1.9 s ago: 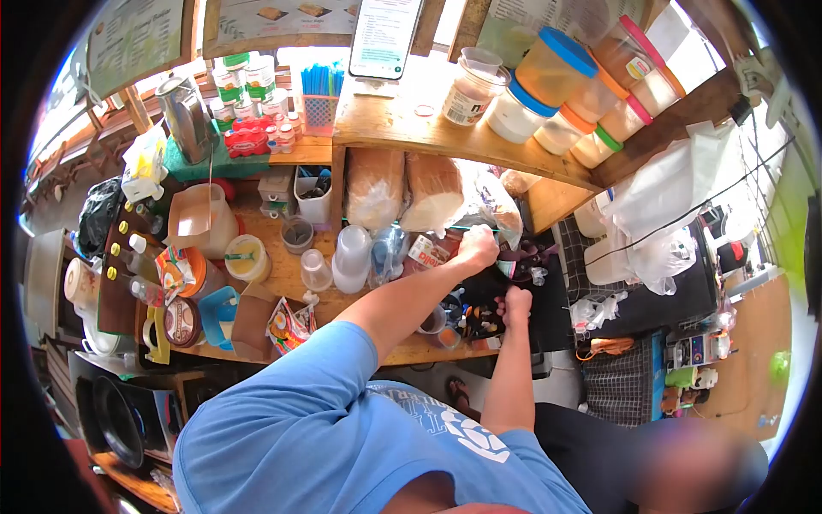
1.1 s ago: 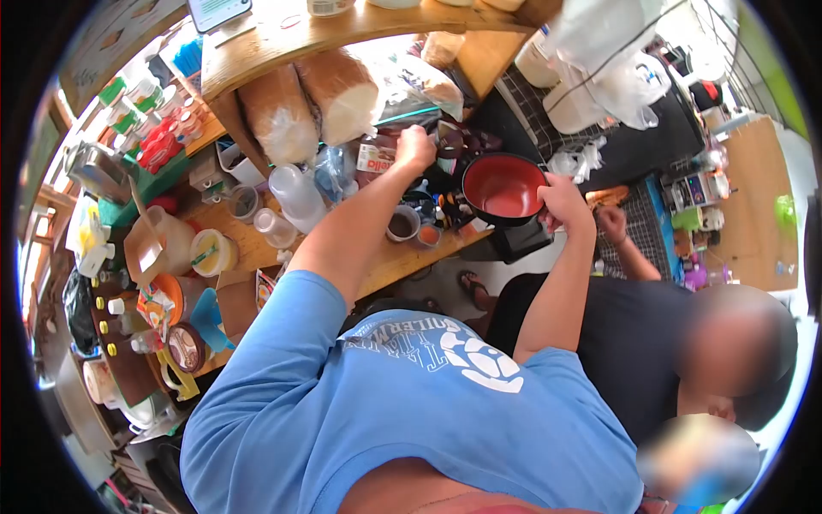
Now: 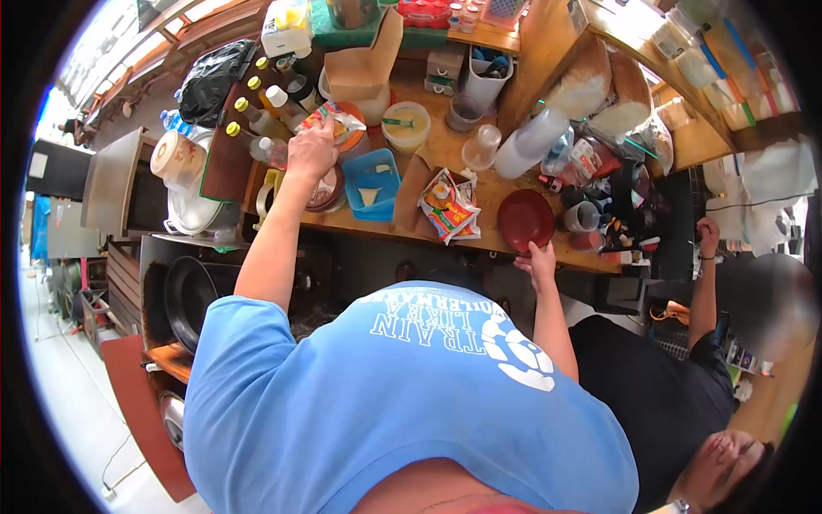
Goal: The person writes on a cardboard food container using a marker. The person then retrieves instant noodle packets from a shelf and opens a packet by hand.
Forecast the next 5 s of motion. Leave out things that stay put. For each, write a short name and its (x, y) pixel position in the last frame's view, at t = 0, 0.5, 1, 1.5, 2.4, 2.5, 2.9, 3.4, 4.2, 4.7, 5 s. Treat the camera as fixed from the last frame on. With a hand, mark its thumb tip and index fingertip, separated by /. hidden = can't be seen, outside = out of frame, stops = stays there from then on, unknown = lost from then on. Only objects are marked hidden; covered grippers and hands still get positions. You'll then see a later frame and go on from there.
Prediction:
instant noodle packet: (330, 123) (437, 252) (525, 284) (582, 276) (577, 291) (579, 293) (583, 299) (574, 298) (475, 293) (499, 281) (522, 276)
left hand: (332, 147)/(329, 117) (403, 268)/(422, 235) (520, 277)/(519, 270) (580, 273)/(569, 276) (571, 290)/(572, 289) (574, 291)/(576, 289) (581, 296)/(579, 295) (567, 302)/(564, 296) (466, 298)/(459, 299) (484, 273)/(477, 260) (465, 232)/(467, 196)
right hand: (531, 242)/(537, 236) (498, 269)/(510, 234) (535, 285)/(535, 276) (597, 263)/(589, 263) (704, 240)/(706, 229) (749, 238)/(758, 237) (752, 226)/(763, 225) (740, 211)/(746, 205) (751, 223)/(756, 238) (504, 305)/(492, 280) (518, 291)/(513, 270)

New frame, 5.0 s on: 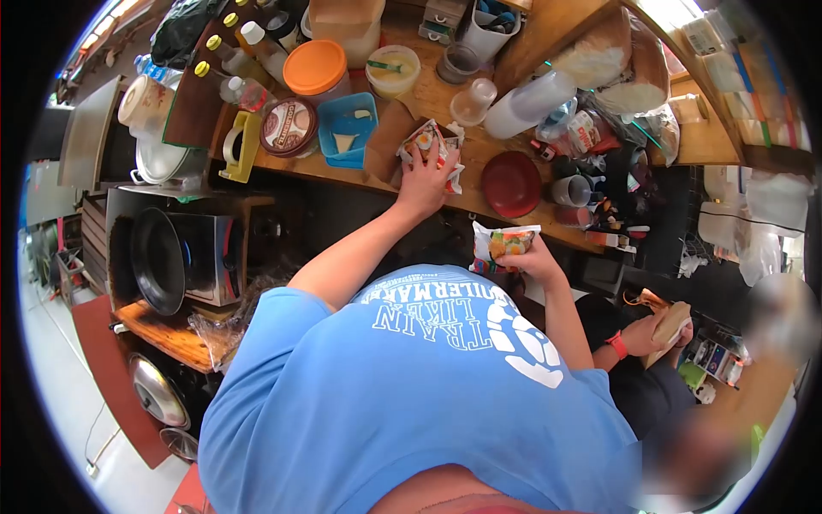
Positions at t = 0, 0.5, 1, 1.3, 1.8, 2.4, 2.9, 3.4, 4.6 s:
instant noodle packet: (503, 245) (450, 230) (428, 214) (429, 221) (444, 221) (427, 206) (387, 180) (375, 171) (392, 204)
brown cardboard food box: (405, 149) (405, 149) (405, 149) (423, 153) (430, 160) (418, 138) stops
blue plastic container: (347, 127) (347, 127) (347, 127) (347, 127) (347, 127) (347, 127) (356, 144) (335, 159) (360, 156)
blue plastic lid: (348, 157) (348, 157) (348, 157) (348, 157) (348, 157) (348, 157) (340, 171) (322, 193) (356, 152)
left hand: (446, 190)/(452, 152) (434, 152)/(421, 125) (423, 179)/(446, 165) (425, 181)/(439, 165) (430, 176)/(432, 157) (373, 193)/(369, 165) (366, 191)/(364, 192) (346, 217)/(345, 213) (327, 146)/(325, 132)
right hand: (498, 262)/(494, 238) (444, 249)/(451, 198) (434, 231)/(429, 211) (434, 240)/(430, 217) (436, 234)/(441, 199) (420, 222)/(418, 203) (391, 193)/(382, 172) (380, 179)/(373, 163) (391, 224)/(389, 167)

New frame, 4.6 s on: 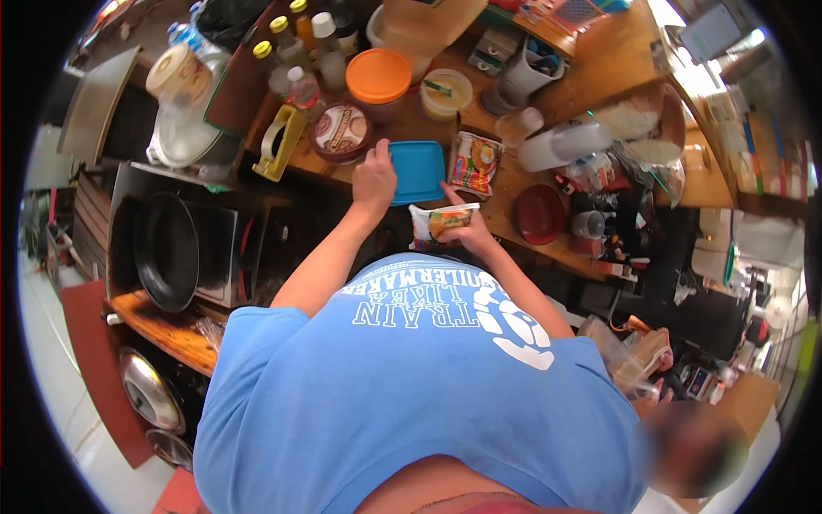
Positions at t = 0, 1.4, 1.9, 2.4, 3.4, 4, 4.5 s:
instant noodle packet: (443, 224) (435, 219) (446, 217) (412, 225) (453, 247) (460, 253) (495, 246)
blue plastic container: (414, 173) (420, 175) (421, 188) (337, 350) (359, 346) (365, 333) (360, 322)
blue plastic lid: (415, 170) (420, 171) (418, 183) (330, 342) (353, 339) (359, 326) (354, 315)
left hand: (385, 158)/(384, 144) (418, 208)/(433, 152) (423, 227)/(425, 165) (351, 361)/(315, 325) (355, 350)/(342, 322) (364, 336)/(353, 308) (357, 333)/(348, 298)
right hand: (442, 243)/(441, 188) (449, 234)/(434, 183) (456, 231)/(437, 185) (419, 240)/(411, 200) (456, 259)/(453, 249) (466, 269)/(461, 256) (496, 265)/(493, 244)

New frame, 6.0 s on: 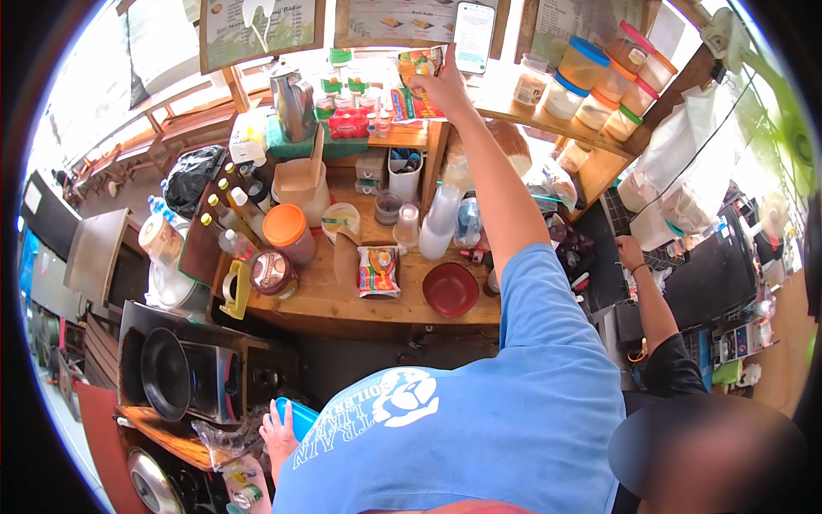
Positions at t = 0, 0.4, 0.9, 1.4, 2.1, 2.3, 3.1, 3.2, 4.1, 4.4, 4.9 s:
right hand: (414, 82)/(455, 48) (414, 78)/(454, 49) (419, 78)/(442, 51) (417, 77)/(453, 46) (415, 78)/(458, 54) (414, 81)/(455, 54) (413, 78)/(437, 46) (413, 73)/(438, 38) (413, 64)/(442, 34) (412, 73)/(443, 43) (414, 76)/(451, 49)

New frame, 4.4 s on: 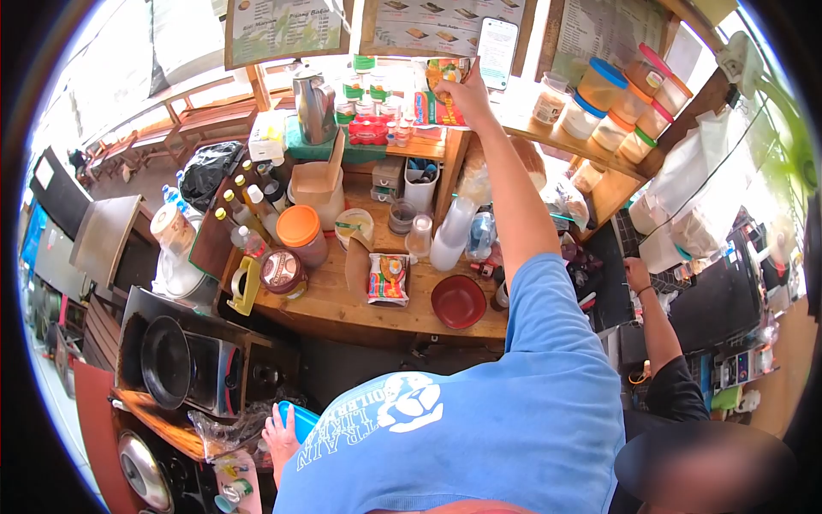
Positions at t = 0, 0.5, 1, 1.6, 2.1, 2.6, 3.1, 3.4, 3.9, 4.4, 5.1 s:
instant noodle packet: (442, 91) (442, 94) (441, 94) (337, 219) (222, 434) (234, 487) (233, 485) (234, 486) (251, 463) (260, 397) (283, 308)
blue plastic container: (299, 423) (297, 421) (297, 418) (277, 456) outside hidden hidden hidden hidden hidden hidden
blue plastic lid: (298, 420) (295, 418) (296, 415) (276, 456) outside hidden hidden hidden hidden hidden hidden
left hand: (305, 429)/(288, 406) (303, 428)/(288, 405) (302, 426)/(288, 403) (306, 474)/(266, 444) outside unknown
right hand: (435, 86)/(466, 57) (437, 89)/(474, 64) (438, 88)/(473, 63) (345, 217)/(326, 184) (210, 453)/(194, 443) (221, 501)/(219, 493) (220, 495)/(215, 489) (222, 494)/(214, 487) (222, 458)/(223, 454) unknown

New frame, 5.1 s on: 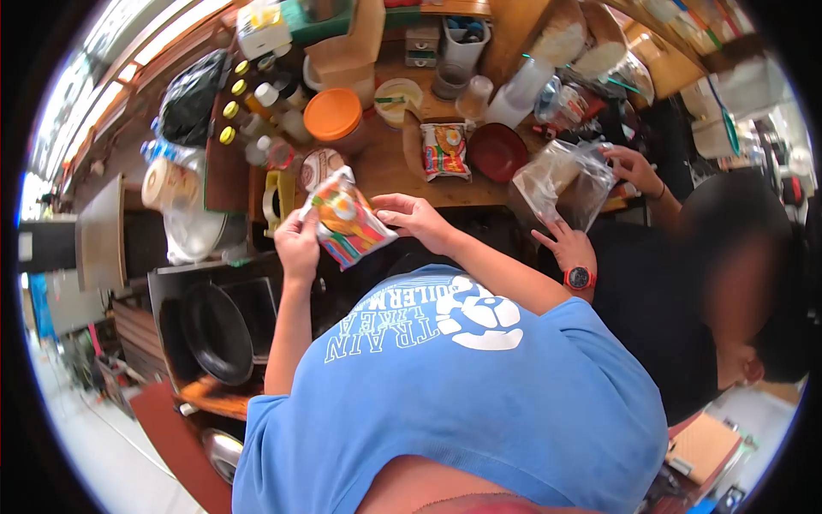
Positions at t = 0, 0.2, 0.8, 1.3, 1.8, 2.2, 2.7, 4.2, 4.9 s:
red and black bowl: (496, 152) (496, 152) (496, 152) (496, 152) (496, 152) (496, 152) (496, 152) (482, 152) (475, 147)
instant noodle packet: (347, 218) (324, 166) (325, 162) (328, 161) (329, 158) (330, 150) (320, 153) stops
bunch of instant noodle packets: (444, 150) (444, 150) (444, 150) (444, 150) (444, 150) (444, 150) (445, 152) (411, 157) (410, 156)
brown cardboard food box: (433, 149) (433, 149) (433, 149) (433, 149) (433, 149) (433, 149) (437, 153) (404, 150) (401, 150)
left hand: (314, 208)/(321, 211) (297, 162)/(303, 164) (304, 161)/(288, 148) (322, 164)/(310, 144) (339, 172)/(328, 148) (345, 161)/(335, 138) (414, 163)/(413, 147) (375, 160)/(374, 132) (366, 167)/(362, 135)
right hand: (381, 214)/(373, 205) (419, 200)/(418, 197) (513, 179)/(525, 166) (482, 180)/(485, 175) (494, 182)/(493, 178) (485, 182)/(486, 176) (489, 182)/(490, 192) (479, 178)/(483, 180) (464, 191)/(462, 191)

